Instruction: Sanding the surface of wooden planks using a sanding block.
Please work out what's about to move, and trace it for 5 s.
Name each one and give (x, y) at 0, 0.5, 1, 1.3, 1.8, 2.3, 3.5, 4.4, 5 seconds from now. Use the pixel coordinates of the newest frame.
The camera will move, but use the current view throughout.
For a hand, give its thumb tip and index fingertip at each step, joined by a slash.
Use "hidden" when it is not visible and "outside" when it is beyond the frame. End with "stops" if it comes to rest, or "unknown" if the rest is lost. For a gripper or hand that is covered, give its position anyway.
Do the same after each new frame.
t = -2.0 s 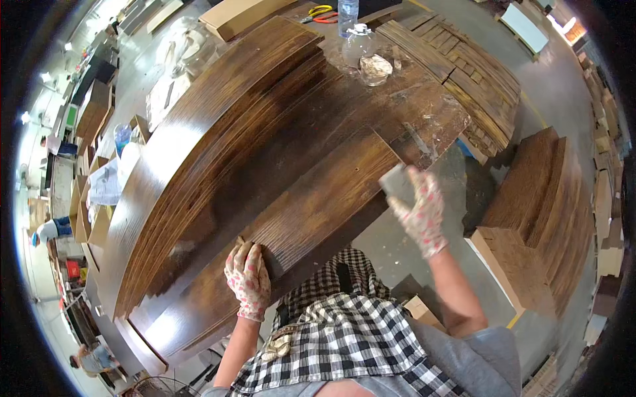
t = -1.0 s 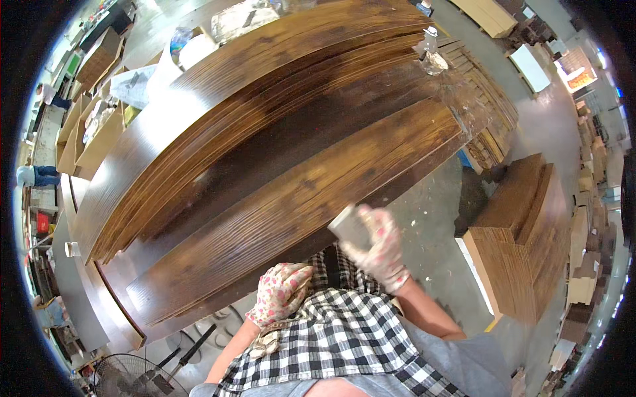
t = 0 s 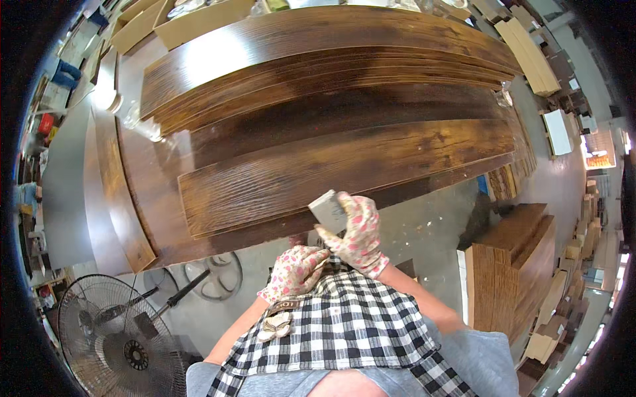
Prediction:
grey sanding block: (329, 211) (197, 238) (382, 185) (370, 127) (368, 131) (364, 132) (475, 164) (519, 194) (515, 187)
small stained rag: hidden hidden (291, 250) (293, 180) (240, 182) (224, 206) (354, 190) (491, 161) (495, 156)
left hand: (319, 271)/(327, 255) (301, 285)/(299, 273) (294, 256)/(295, 236) (301, 185)/(294, 163) (251, 198)/(247, 178) (225, 208)/(208, 191) (350, 209)/(353, 174) (488, 167)/(493, 154) (492, 161)/(499, 156)
right hand: (320, 228)/(342, 192) (203, 255)/(196, 229) (379, 191)/(395, 165) (372, 128)/(380, 110) (370, 136)/(378, 113) (365, 137)/(374, 114) (485, 172)/(483, 159) (526, 198)/(522, 196) (522, 192)/(516, 189)

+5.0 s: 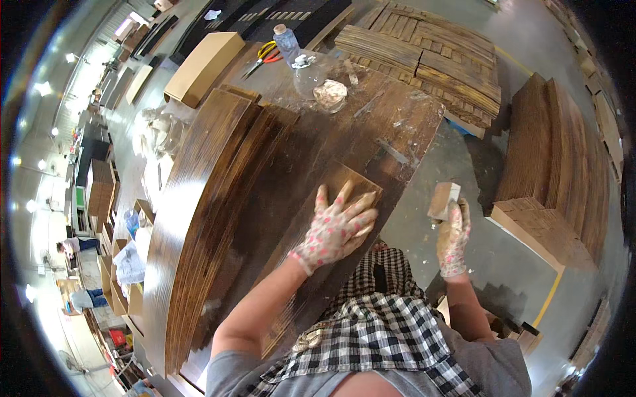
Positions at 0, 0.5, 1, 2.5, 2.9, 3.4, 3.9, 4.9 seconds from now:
grey sanding block: (444, 200) (457, 213) (403, 185) (387, 101) (366, 124) (456, 136) (382, 111) (387, 81)
long dark wooden plank: (283, 258) (283, 258) (283, 258) (283, 258) (283, 258) (283, 258) (283, 258) (309, 266)
small stained rag: (364, 218) (341, 198) (322, 181) (216, 365) (308, 268) (434, 235) (227, 349) (217, 377)
left hand: (363, 231)/(371, 210) (335, 137)/(334, 128) (320, 177)/(313, 165) (221, 365)/(211, 363) (320, 274)/(305, 263) (440, 239)/(446, 226) (233, 346)/(228, 346) (212, 377)/(209, 377)
right hand: (455, 204)/(452, 192) (462, 218)/(467, 205) (409, 192)/(412, 170) (399, 108)/(387, 89) (371, 130)/(386, 115) (470, 139)/(454, 125) (382, 113)/(400, 101) (382, 78)/(394, 80)

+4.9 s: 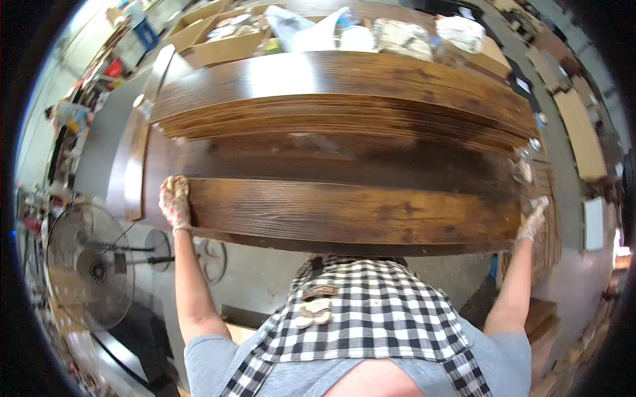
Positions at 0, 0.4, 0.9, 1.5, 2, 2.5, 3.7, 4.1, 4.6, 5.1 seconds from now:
grey sanding block: (539, 202) (530, 202) (528, 203) (534, 181) (538, 203) (562, 224) (546, 207) (546, 207) (542, 234) (399, 154)
long dark wooden plank: (358, 213) (356, 210) (350, 218) (353, 221) (361, 218) (352, 229) (347, 201) (349, 209) (334, 212) (346, 199)
small stained rag: (179, 189) (168, 187) (162, 192) (176, 184) (179, 182) (122, 195) (437, 247) (350, 231) (318, 207) (281, 178)
left hand: (176, 182)/(171, 179) (165, 173)/(164, 171) (161, 179)/(162, 174) (176, 175)/(174, 171) (174, 168)/(176, 165) (116, 188)/(124, 182) (426, 249)/(432, 228) (348, 243)/(350, 214) (174, 213)/(174, 206) (271, 179)/(266, 164)
right hand: (544, 199)/(537, 206) (535, 202)/(529, 202) (532, 200)/(529, 205) (541, 184)/(533, 184) (538, 202)/(540, 208) (568, 226)/(558, 215) (556, 208)/(545, 203) (556, 205)/(547, 199) (553, 230)/(546, 222) (404, 162)/(406, 146)

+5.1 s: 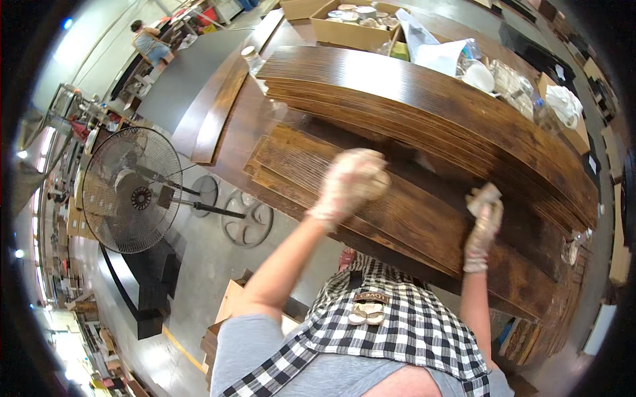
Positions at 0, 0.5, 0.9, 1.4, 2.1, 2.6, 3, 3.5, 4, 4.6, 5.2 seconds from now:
grey sanding block: (484, 198) (457, 199) (457, 197) (453, 192) (520, 228) (525, 241) (535, 250) (559, 272) (571, 311) (557, 297) (549, 294)
long dark wooden plank: (407, 216) (366, 216) (374, 217) (371, 217) (426, 237) (449, 249) (448, 245) (488, 262) (496, 266) (502, 266) (493, 275)
small stained rag: (378, 181) (320, 181) (345, 217) (412, 221) (385, 227) (442, 235) (479, 278) (479, 258) (538, 338) (536, 264) (521, 275)
left hand: (368, 177)/(368, 162) (321, 189)/(316, 170) (331, 209)/(331, 186) (394, 231)/(404, 211) (386, 228)/(395, 209) (444, 245)/(455, 228) (478, 277)/(487, 261) (482, 259)/(488, 246) (541, 333)/(545, 328) (535, 275)/(540, 263) (520, 272)/(528, 263)
right hand: (487, 207)/(491, 193) (454, 202)/(465, 186) (458, 200)/(465, 185) (452, 196)/(461, 181) (520, 229)/(527, 219) (527, 245)/(533, 233) (541, 258)/(543, 248) (565, 278)/(563, 265) (574, 319)/(575, 303) (553, 304)/(563, 290) (543, 301)/(555, 288)

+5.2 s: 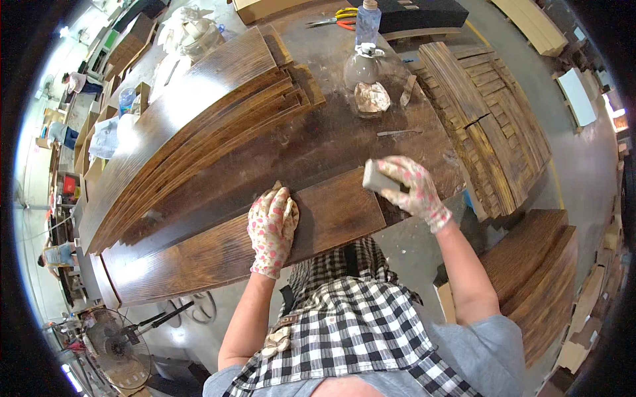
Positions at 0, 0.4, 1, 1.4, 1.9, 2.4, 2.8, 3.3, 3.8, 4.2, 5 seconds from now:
grey sanding block: (381, 178) (388, 187) (427, 238) (424, 218) (374, 239) (396, 231) (322, 261) (289, 266) (253, 278) (204, 287) (188, 293)
long dark wooden plank: (253, 240) (253, 242) (253, 238) (253, 238) (246, 244) (223, 246) (214, 249) (211, 254) (183, 261) (184, 259) (173, 264)
small stained rag: (289, 208) (289, 208) (374, 190) (366, 235) (287, 247) (237, 268) (229, 273) (224, 297) (187, 311) (190, 313) (178, 317)
left hand: (286, 207)/(284, 191) (286, 208)/(284, 190) (377, 223)/(379, 182) (357, 258)/(368, 245) (292, 274)/(296, 262) (239, 292)/(241, 282) (235, 298)/(235, 290) (228, 319)/(229, 309) (189, 317)/(189, 311) (189, 319)/(190, 312) (180, 324)/(179, 316)
right hand: (382, 192)/(379, 163) (389, 204)/(386, 175) (424, 254)/(432, 229) (421, 238)/(431, 212) (365, 252)/(388, 228) (384, 235)/(411, 226) (310, 265)/(337, 252) (280, 271)/(294, 258) (244, 278)/(259, 272) (204, 294)/(210, 284) (187, 292)/(186, 288)

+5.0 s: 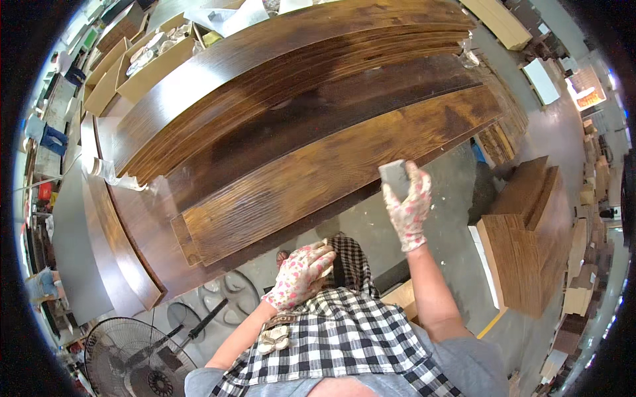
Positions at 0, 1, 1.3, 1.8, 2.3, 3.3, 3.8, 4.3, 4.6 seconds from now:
grey sanding block: (395, 179) (224, 266) (351, 216) (417, 91) (446, 67) (417, 107) (322, 141) (212, 259) (216, 263)
long dark wooden plank: (333, 167) (319, 175) (309, 180) (353, 155) (423, 120) (400, 125) (320, 179) (308, 175) (306, 167)
small stained rag: (325, 260) (266, 283) (247, 289) (300, 213) (459, 134) (388, 156) (232, 260) hidden hidden
left hand: (325, 274)/(333, 254) (267, 294)/(268, 275) (254, 288)/(252, 269) (303, 216)/(304, 198) (458, 150)/(461, 137) (393, 181)/(397, 161) (233, 268)/(223, 254) (289, 254)/(277, 239) (287, 250)/(278, 233)
right hand: (378, 188)/(406, 163) (231, 280)/(225, 247) (340, 226)/(359, 199) (419, 91)/(417, 80) (453, 66)/(446, 59) (426, 110)/(416, 96) (320, 144)/(309, 124) (225, 260)/(208, 254) (227, 261)/(210, 253)

